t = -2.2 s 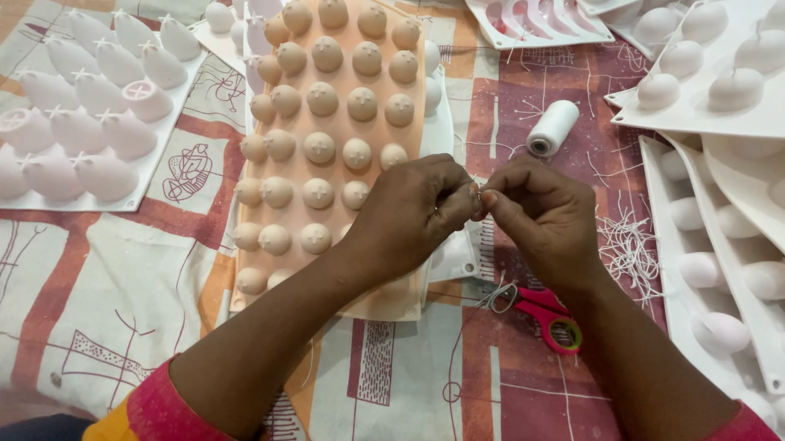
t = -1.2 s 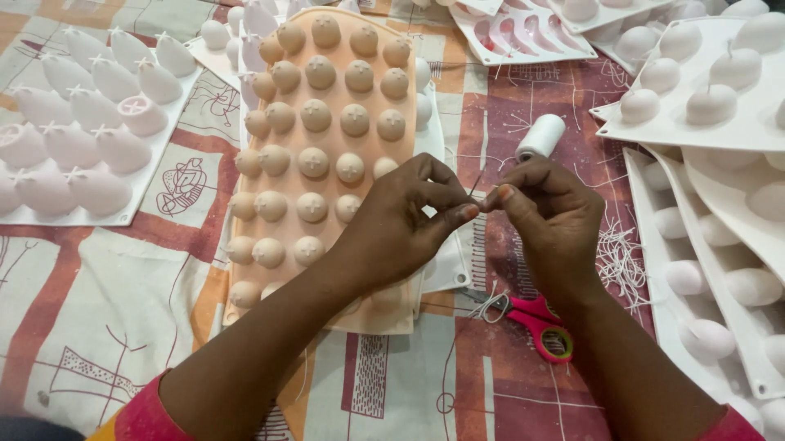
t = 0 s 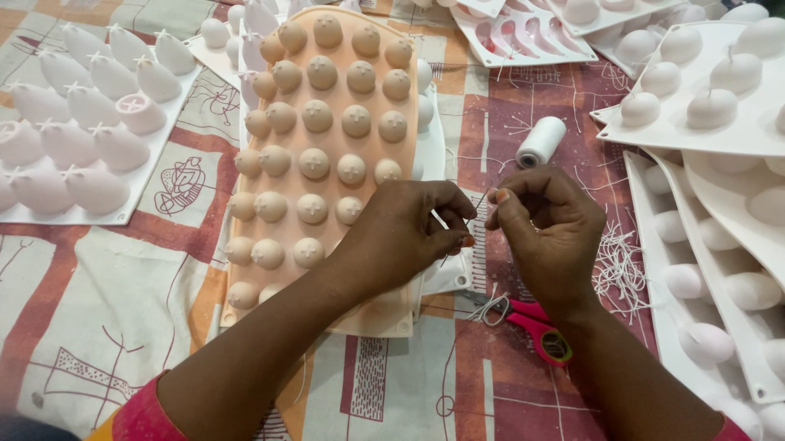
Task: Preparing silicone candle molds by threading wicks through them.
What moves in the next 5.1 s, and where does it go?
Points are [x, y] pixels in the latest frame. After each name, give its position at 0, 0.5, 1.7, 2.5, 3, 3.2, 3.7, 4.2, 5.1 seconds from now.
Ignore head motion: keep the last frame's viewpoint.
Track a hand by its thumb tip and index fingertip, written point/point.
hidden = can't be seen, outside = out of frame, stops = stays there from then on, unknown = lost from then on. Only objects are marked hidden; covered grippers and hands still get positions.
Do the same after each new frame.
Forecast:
long metal needle: [489, 190] [489, 193] [492, 195] [493, 201] [498, 200] [497, 201] [500, 199] [514, 192] [519, 189]
short white wick: [472, 218] [475, 223] [474, 225] [502, 201] [493, 208] [492, 209] [496, 207] [485, 196] [480, 218]
right hand: [503, 194]/[501, 196] [501, 195]/[501, 195] [504, 197]/[501, 197] [495, 206]/[491, 179] [519, 192]/[506, 187] [517, 194]/[507, 193] [518, 191]/[509, 191] [523, 203]/[518, 204] [534, 170]/[527, 175]

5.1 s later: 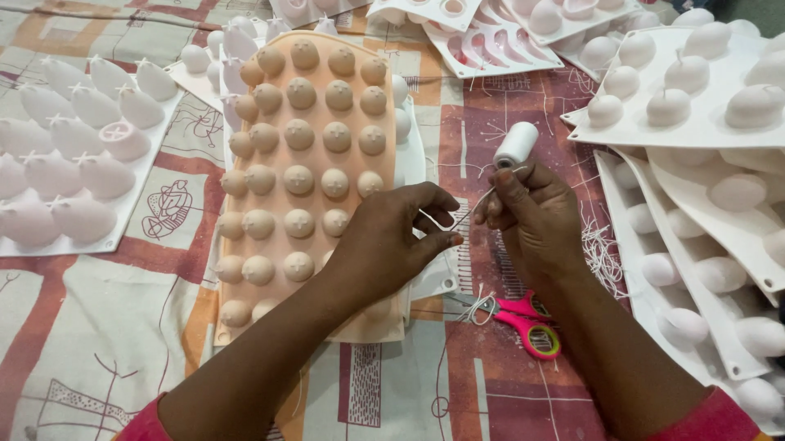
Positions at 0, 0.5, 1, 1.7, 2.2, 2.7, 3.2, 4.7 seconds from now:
long metal needle: [491, 192] [483, 197] [459, 206] [508, 157] [488, 183] [494, 178] stops
short white wick: [456, 222] [456, 192] [433, 201] [483, 202] [470, 208] [455, 200] [454, 206] [454, 212]
left hand: [460, 240]/[453, 211] [443, 195]/[440, 183] [437, 188]/[426, 134] [435, 186]/[432, 175] [453, 218]/[441, 185] [444, 214]/[442, 180] [464, 226]/[441, 180] [455, 228]/[445, 211]
right hand: [503, 174]/[497, 179] [488, 195]/[487, 195] [456, 212]/[442, 201] [496, 180]/[487, 176] [483, 194]/[474, 182] [479, 191]/[473, 182] [471, 199]/[469, 191] [472, 201]/[473, 192]

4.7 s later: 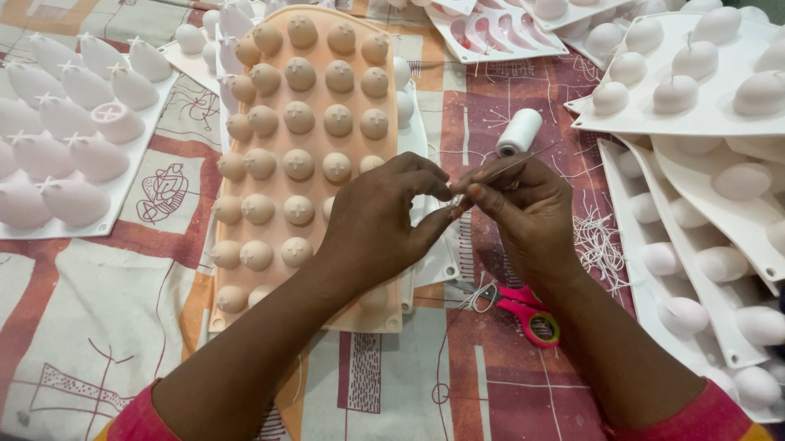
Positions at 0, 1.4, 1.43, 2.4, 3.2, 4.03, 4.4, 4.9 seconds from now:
long metal needle: [500, 170] [498, 154] [497, 154] [490, 159] [478, 174] [471, 172] [463, 175] [460, 175]
left hand: [458, 216]/[447, 199] [434, 215]/[431, 156] [434, 215]/[431, 154] [437, 213]/[431, 141] [438, 209]/[421, 130] [427, 194]/[389, 117] [427, 197]/[387, 117] [428, 200]/[390, 124]
right hand: [475, 189]/[476, 180] [469, 186]/[472, 181] [469, 186]/[472, 181] [462, 189]/[465, 183] [459, 194]/[459, 190] [446, 200]/[457, 193] [442, 205]/[453, 199] [438, 207]/[450, 198]

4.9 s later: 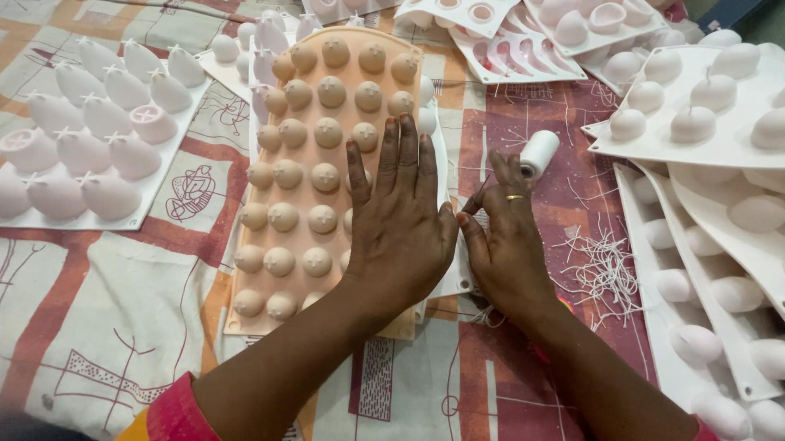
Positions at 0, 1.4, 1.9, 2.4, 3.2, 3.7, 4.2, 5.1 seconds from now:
peach silicone mold: [337, 180] [350, 179] [357, 160] [369, 169] [370, 176] [367, 175] stops
long metal needle: [482, 186] [487, 183] [467, 224] hidden hidden hidden hidden hidden
short white wick: hidden [460, 223] [465, 253] hidden hidden hidden hidden hidden
left hand: [451, 210]/[419, 134] [402, 277]/[428, 272] [439, 174]/[433, 169] [440, 206]/[444, 191] [457, 239]/[464, 192] [425, 283]/[426, 250] [436, 251]/[426, 230] [444, 252]/[447, 204]
right hand: [459, 216]/[471, 208] [472, 215]/[472, 207] [480, 253]/[471, 248] [478, 260]/[460, 245] [485, 255]/[467, 239] [501, 267]/[491, 265] [491, 277]/[493, 273] [480, 272]/[466, 266]

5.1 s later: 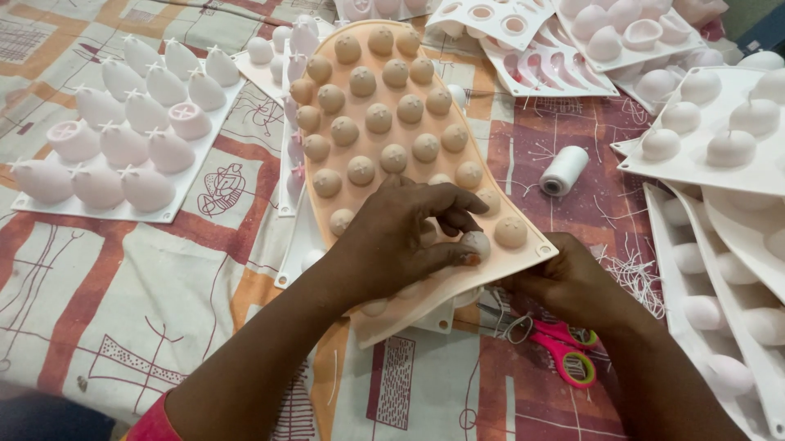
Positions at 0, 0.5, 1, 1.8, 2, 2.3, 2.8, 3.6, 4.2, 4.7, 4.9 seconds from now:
long metal needle: hidden hidden [475, 237] [490, 249] [502, 243] [520, 234] [552, 220] [545, 226] [549, 223] [543, 230] [542, 230]
left hand: [477, 260]/[482, 212] [477, 255]/[484, 206] [478, 255]/[483, 204] [490, 265]/[506, 190] [488, 262]/[507, 169] [491, 264]/[509, 187] [488, 267]/[506, 215] [489, 262]/[501, 219] [483, 257]/[503, 217] [475, 294]/[496, 240] [498, 280]/[488, 247]
right hand: [506, 282]/[492, 275] [505, 281]/[495, 273] [502, 279]/[490, 272] [503, 250]/[504, 224] [488, 244]/[485, 235] [548, 215]/[544, 214] [579, 198]/[576, 201] [582, 196]/[582, 199] [583, 195]/[584, 201] [572, 201]/[578, 209] [573, 202]/[578, 208]

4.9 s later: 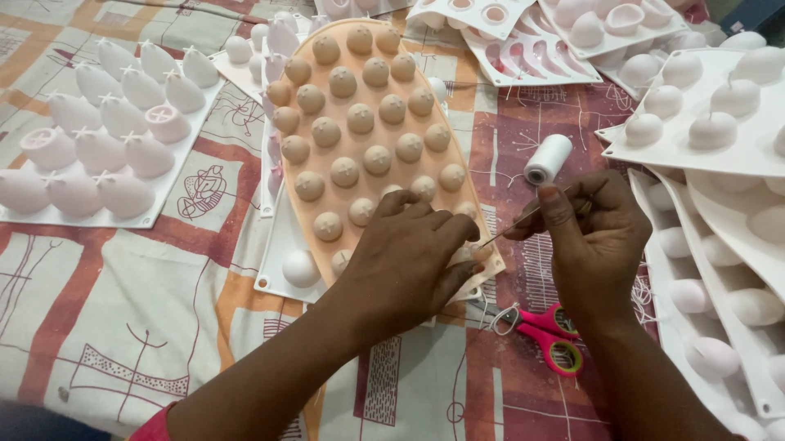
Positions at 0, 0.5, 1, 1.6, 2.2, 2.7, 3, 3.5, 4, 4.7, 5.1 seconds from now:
peach silicone mold: [383, 180] [383, 181] [381, 183] [380, 184] [381, 183] [381, 183] [381, 182] [377, 173] [373, 160] stops
long metal needle: [520, 219] [522, 217] [518, 220] [523, 220] [520, 227] [577, 200] [583, 201] hidden hidden hidden hidden
short white wick: [473, 247] [477, 247] [475, 247] [477, 250] [480, 252] [478, 255] hidden hidden hidden [438, 189] [460, 241]
left hand: [478, 272]/[466, 239] [461, 260]/[463, 256] [465, 258]/[458, 259] [460, 253]/[456, 255] [460, 257]/[453, 260] [463, 266]/[457, 254] [455, 274]/[468, 240] [446, 267]/[446, 262] [415, 200]/[409, 199] [428, 217]/[419, 213] [426, 217]/[417, 215]
right hand: [549, 189]/[555, 195] [562, 183]/[563, 186] [552, 188]/[554, 191] [558, 191]/[555, 192] [543, 203]/[548, 204] [620, 165]/[619, 175] [632, 163]/[621, 172] [600, 164]/[605, 170] [463, 238]/[462, 217] [457, 232]/[457, 229] [474, 260]/[479, 256]

